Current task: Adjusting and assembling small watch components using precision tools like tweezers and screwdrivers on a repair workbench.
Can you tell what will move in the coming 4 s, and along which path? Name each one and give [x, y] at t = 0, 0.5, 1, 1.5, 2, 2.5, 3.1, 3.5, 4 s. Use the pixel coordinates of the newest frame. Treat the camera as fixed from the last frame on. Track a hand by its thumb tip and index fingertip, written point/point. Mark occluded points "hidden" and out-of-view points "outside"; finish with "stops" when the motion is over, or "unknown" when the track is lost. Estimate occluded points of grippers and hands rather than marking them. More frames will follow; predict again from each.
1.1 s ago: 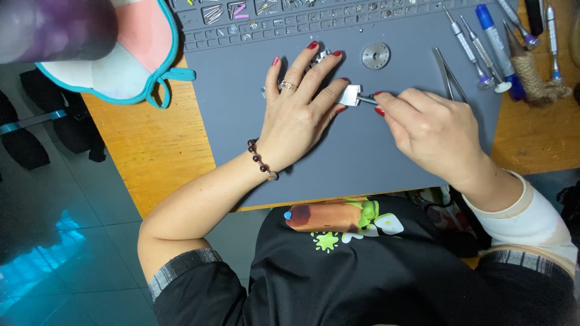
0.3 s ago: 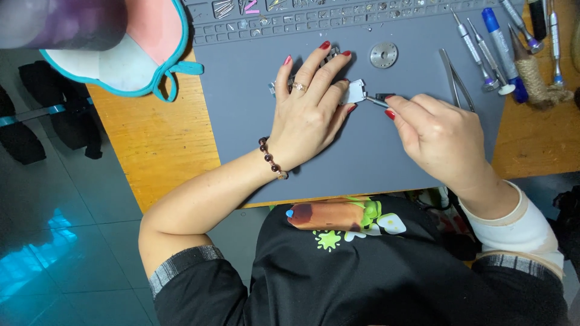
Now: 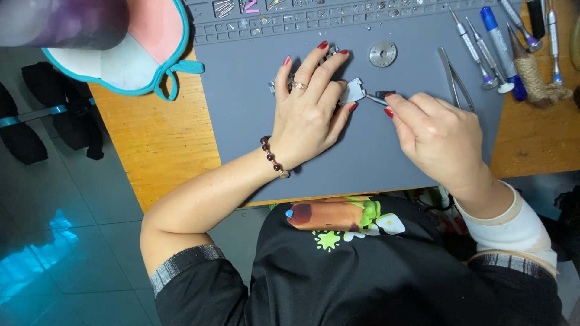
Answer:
slim metal spring bar tool: [382, 102] [376, 101] [370, 112] [389, 120] [375, 124] stops
rectangular silver watch case: [353, 91] [350, 99] [350, 101] [351, 96] [353, 94] [342, 96] [348, 92] [356, 93] [342, 113]
left hand: [352, 97]/[339, 93] [352, 117]/[352, 84] [356, 104]/[354, 81] [354, 103]/[347, 81] [356, 106]/[350, 84] [335, 104]/[344, 71] [349, 99]/[345, 69] [353, 101]/[350, 75] [349, 114]/[357, 95]
right hand: [401, 108]/[390, 99] [395, 105]/[382, 98] [388, 113]/[380, 111] [407, 119]/[402, 120] [424, 110]/[423, 102] [357, 94]/[351, 77] [356, 95]/[354, 74] [356, 100]/[365, 83] [358, 98]/[367, 91]

